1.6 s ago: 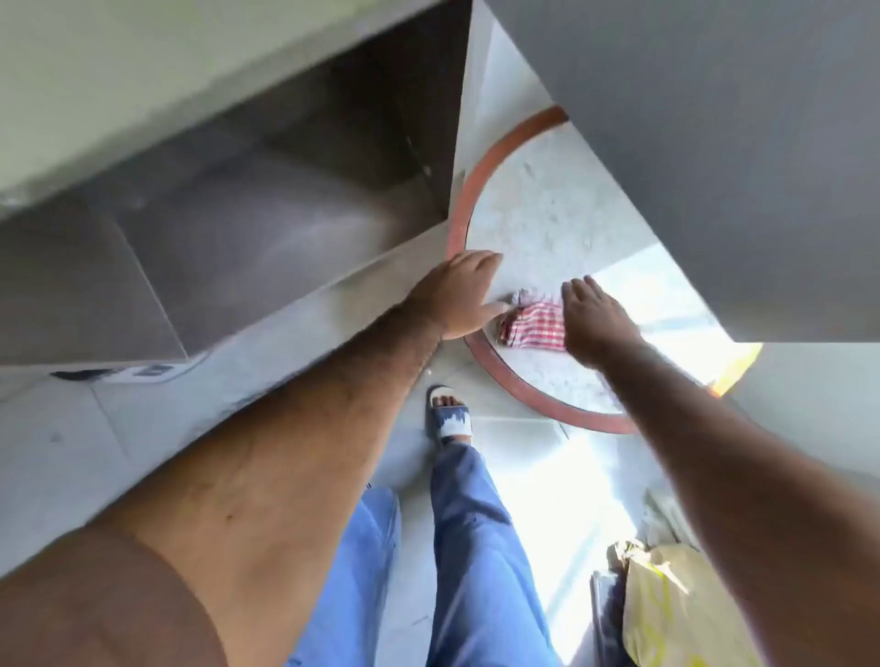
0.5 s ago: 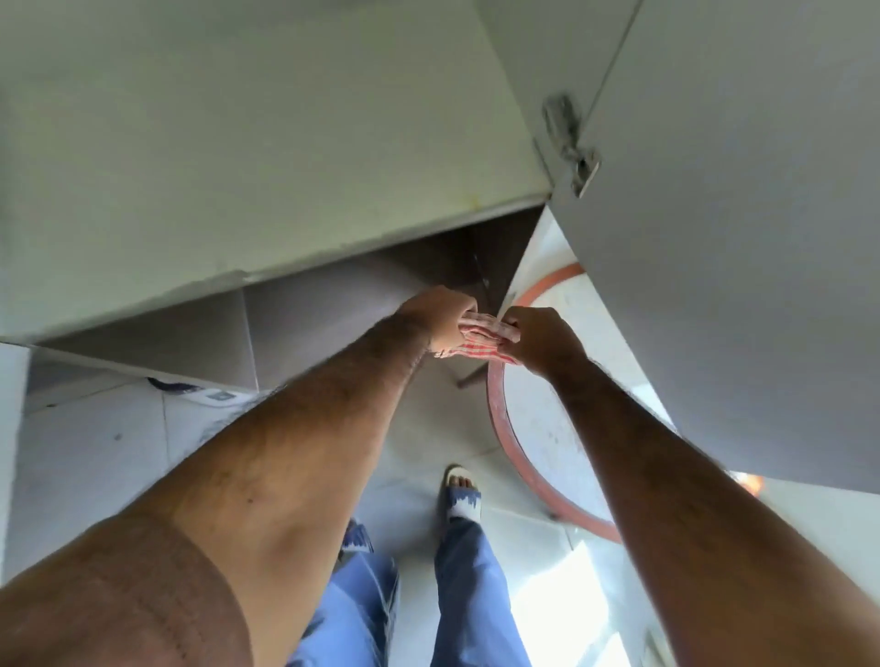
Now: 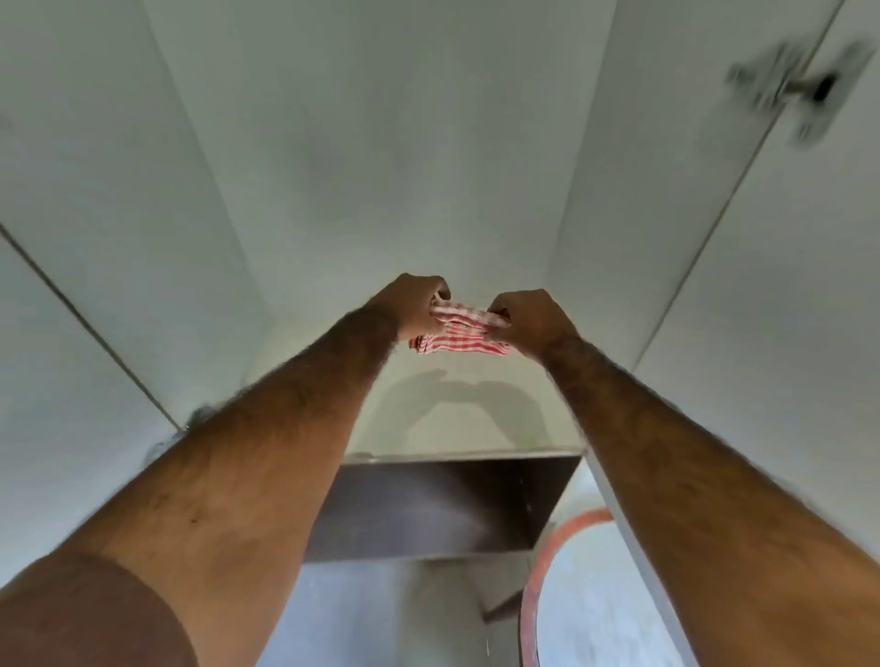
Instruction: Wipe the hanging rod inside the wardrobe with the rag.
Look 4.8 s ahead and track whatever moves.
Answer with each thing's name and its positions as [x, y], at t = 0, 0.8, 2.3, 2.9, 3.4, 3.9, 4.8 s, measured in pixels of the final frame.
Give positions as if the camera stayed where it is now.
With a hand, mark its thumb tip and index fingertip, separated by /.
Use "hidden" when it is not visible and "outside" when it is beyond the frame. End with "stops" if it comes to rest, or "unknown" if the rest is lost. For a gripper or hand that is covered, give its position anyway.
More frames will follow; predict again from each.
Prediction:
red and white checkered rag: [462, 330] outside outside outside outside outside outside
left hand: [437, 330]/[444, 301] outside outside outside outside outside outside
right hand: [485, 337]/[492, 322] outside outside outside outside outside outside

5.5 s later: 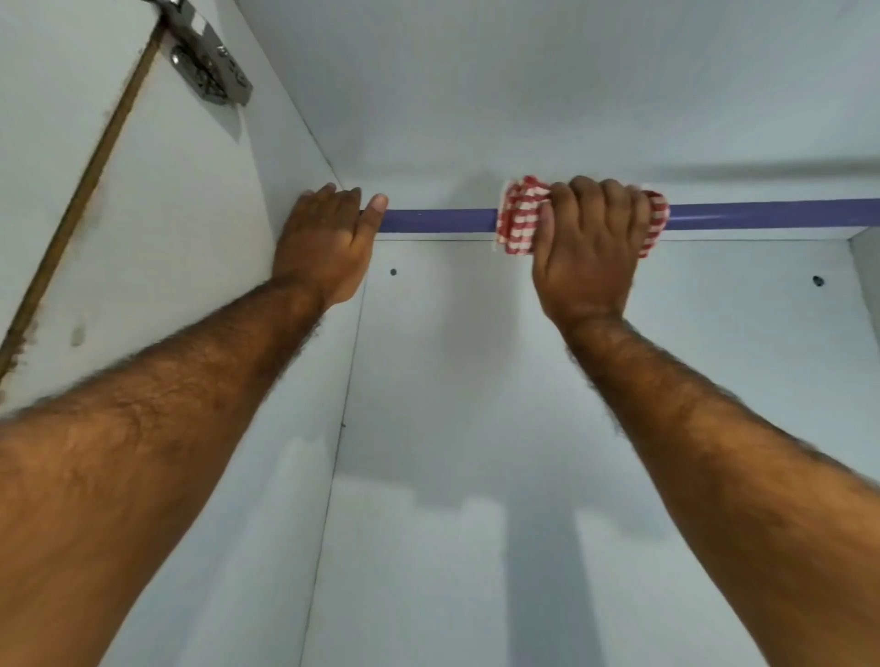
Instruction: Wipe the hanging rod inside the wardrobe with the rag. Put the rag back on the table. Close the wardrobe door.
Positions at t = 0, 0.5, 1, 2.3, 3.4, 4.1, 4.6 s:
red and white checkered rag: [579, 217] [428, 214] [456, 201] hidden hidden hidden hidden
left hand: [367, 202]/[352, 216] [391, 194]/[384, 222] [419, 203]/[408, 208] unknown
right hand: [552, 206]/[564, 194] [402, 216]/[412, 194] [490, 212]/[554, 189] unknown

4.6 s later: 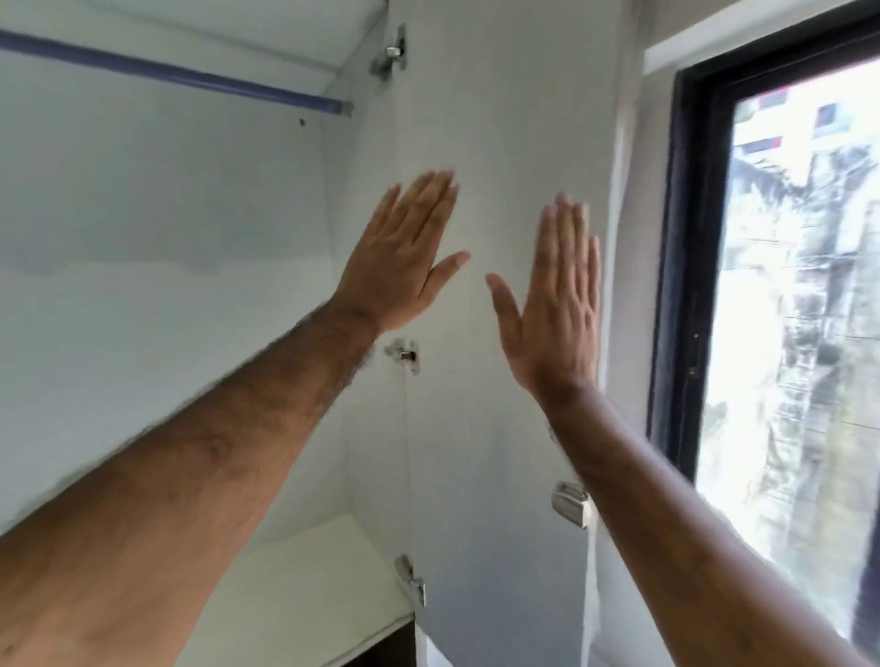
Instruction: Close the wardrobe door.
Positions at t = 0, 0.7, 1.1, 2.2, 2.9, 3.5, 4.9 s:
wood-grain wardrobe door with lock: [502, 371] [465, 355] [341, 326] [288, 321] [38, 344] stops
left hand: [465, 249]/[449, 183] [562, 251]/[560, 175] [309, 257]/[297, 169] [179, 271]/[168, 212] unknown
right hand: [499, 268]/[562, 213] [478, 380]/[536, 300] [263, 409]/[306, 329] [174, 395]/[176, 341] unknown

